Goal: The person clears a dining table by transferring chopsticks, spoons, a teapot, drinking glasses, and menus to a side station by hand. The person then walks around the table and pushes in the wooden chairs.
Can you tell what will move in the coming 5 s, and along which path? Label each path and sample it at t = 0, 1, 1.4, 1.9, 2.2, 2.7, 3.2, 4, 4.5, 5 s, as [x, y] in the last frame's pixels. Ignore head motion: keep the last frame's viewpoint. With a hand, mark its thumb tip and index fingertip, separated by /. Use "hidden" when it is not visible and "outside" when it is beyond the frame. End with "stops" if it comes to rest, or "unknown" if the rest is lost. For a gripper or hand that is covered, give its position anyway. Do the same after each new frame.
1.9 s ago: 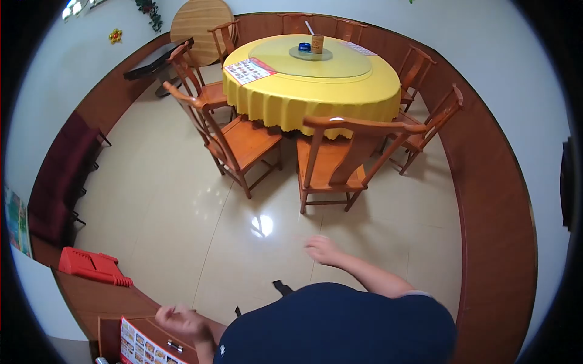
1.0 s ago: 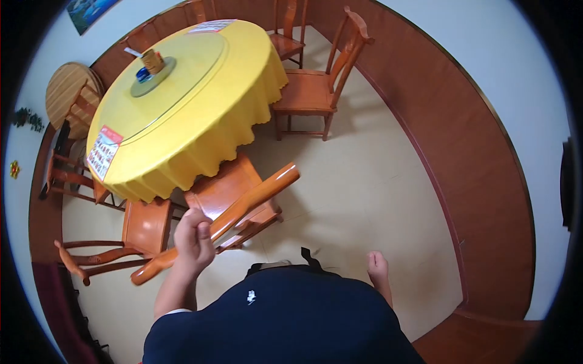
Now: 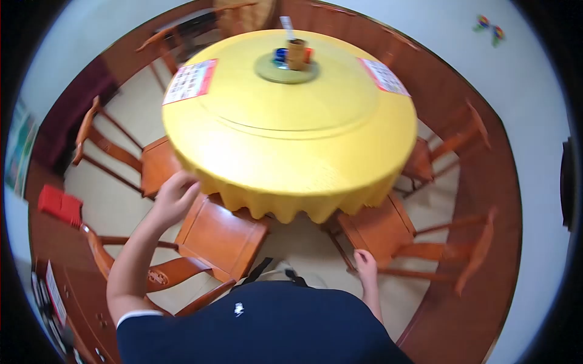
red laminated menu: [384, 76] [383, 79] [382, 80] [385, 103] [377, 114] [379, 119] [376, 121] [375, 122] [369, 126] [352, 126]
red laminated menu: [190, 81] [190, 81] [190, 81] [190, 81] [190, 81] [190, 83] [190, 81] [185, 86] [231, 148] [288, 155]

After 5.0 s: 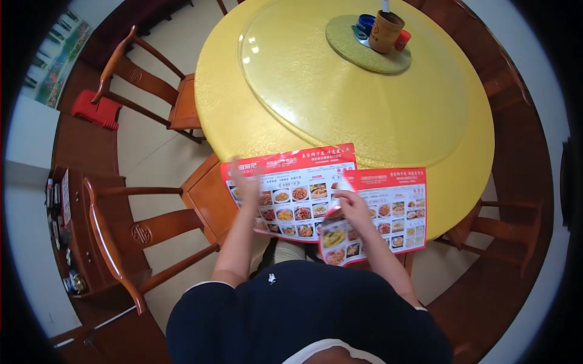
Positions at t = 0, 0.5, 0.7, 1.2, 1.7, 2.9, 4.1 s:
red laminated menu: [383, 214] [306, 174] [305, 187] [204, 262] [137, 314] [126, 316] [132, 353]
red laminated menu: [290, 193] [325, 227] [325, 232] [239, 258] [137, 302] hidden hidden
left hand: [261, 171]/[245, 162] [226, 200]/[240, 197] [252, 214]/[249, 204] [170, 299]/[168, 293] [143, 363]/[135, 359] [141, 363]/[136, 359] outside
right hand: [340, 200]/[336, 196] [245, 187]/[246, 177] [243, 207]/[243, 191] [327, 212]/[335, 194] [118, 276]/[117, 270] [97, 289]/[94, 283] [82, 315]/[68, 308]

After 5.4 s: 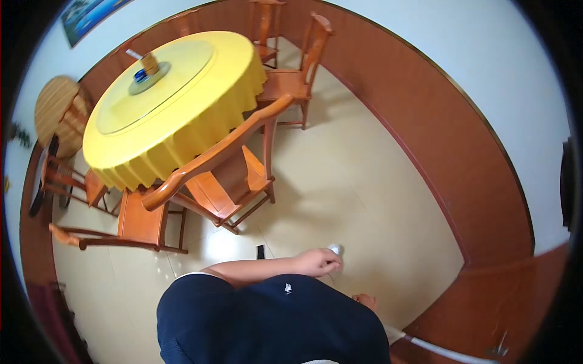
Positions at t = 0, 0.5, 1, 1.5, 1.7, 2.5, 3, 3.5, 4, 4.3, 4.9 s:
wooden chair: [223, 177] [223, 177] [169, 215] [142, 183] [133, 169] [141, 163] [138, 166] [132, 174] stops
wooden chair: [128, 227] [128, 227] [128, 227] [128, 227] [128, 227] [128, 227] [128, 227] [128, 227] [72, 292] [69, 292] [59, 276]
left hand: [337, 245]/[339, 244] [129, 351]/[115, 351] [77, 312]/[77, 306] [42, 269]/[44, 269] [40, 263]/[41, 264] [45, 251]/[46, 252] [45, 249]/[47, 242] [114, 343]/[115, 339] [112, 355]/[112, 351] [98, 344]/[98, 340] [43, 287]/[44, 280]
right hand: [355, 285]/[357, 285] [385, 214]/[385, 207] [137, 142]/[143, 134] [82, 50]/[88, 42] [94, 30]/[98, 24] [108, 33]/[110, 30] [103, 26]/[103, 32] unknown

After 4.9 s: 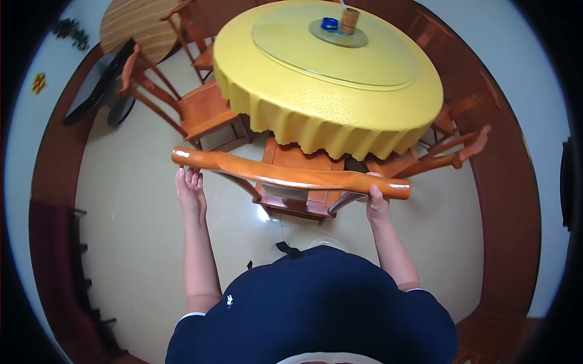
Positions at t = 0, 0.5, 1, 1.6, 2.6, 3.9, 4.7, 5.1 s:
wooden chair: [296, 182] [314, 171] [316, 161] [302, 157] [251, 88] stops
wooden chair: [187, 105] [187, 105] [187, 105] [187, 105] [187, 105] [172, 84] [195, 65] [188, 67]
left hand: [180, 172]/[187, 165] [215, 130]/[226, 131] [235, 112]/[243, 114] [231, 123]/[236, 124] [110, 167]/[114, 167] [143, 43]/[146, 44] [173, 26]/[175, 26] [170, 29]/[172, 29]
right hand: [371, 188]/[368, 177] [399, 156]/[390, 150] [398, 142]/[388, 137] [390, 147]/[381, 140] [176, 148]/[180, 151] [131, 79]/[138, 77] [173, 50]/[180, 50] [167, 53]/[174, 54]

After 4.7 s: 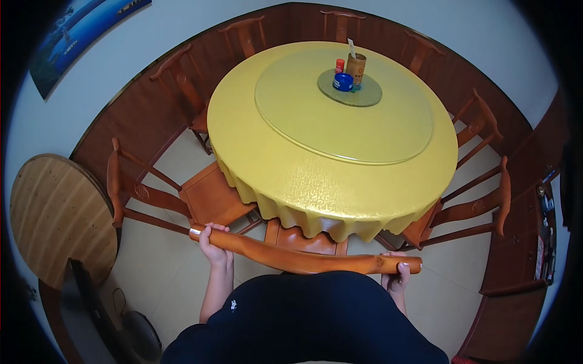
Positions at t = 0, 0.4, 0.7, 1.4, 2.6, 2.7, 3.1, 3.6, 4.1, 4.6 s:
wooden chair: [305, 248] [301, 259] [290, 264] [268, 243] stops
wooden chair: [187, 198] [187, 198] [187, 198] [187, 198] [158, 188] [159, 188] [170, 177] [177, 165] [176, 164] [179, 168]
left hand: [206, 228]/[210, 225] [203, 239]/[208, 234] [202, 247]/[209, 244] [170, 268]/[176, 269] [118, 138]/[121, 140] [119, 138]/[120, 140] [130, 129]/[132, 129] [139, 119]/[142, 119] [142, 118]/[145, 118] [143, 119]/[148, 122]
right hand: [402, 265]/[394, 255] [396, 278]/[389, 267] [389, 292]/[382, 279] [270, 305]/[273, 299] [116, 212]/[125, 206] [120, 210]/[128, 205] [136, 196]/[144, 190] [149, 180]/[157, 175] [148, 175]/[157, 171] [161, 172]/[175, 175]

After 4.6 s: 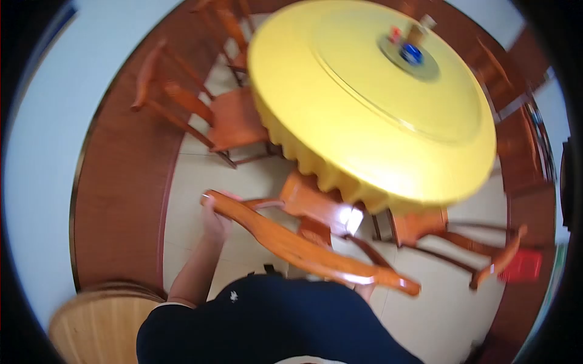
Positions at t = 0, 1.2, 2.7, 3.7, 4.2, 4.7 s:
wooden chair: [314, 227] [297, 196] stops
wooden chair: [214, 114] [214, 114] [205, 89] [211, 80] [220, 79] [223, 73]
left hand: [212, 196]/[225, 194] [138, 201]/[142, 204] [172, 27]/[171, 29] [195, 17]/[194, 19] [197, 25]/[198, 28] [181, 12]/[182, 12]
right hand: [357, 263]/[364, 249] [166, 159]/[174, 154] [149, 88]/[159, 86] [182, 69]/[193, 67] [185, 78]/[198, 78] [203, 74]/[207, 78]

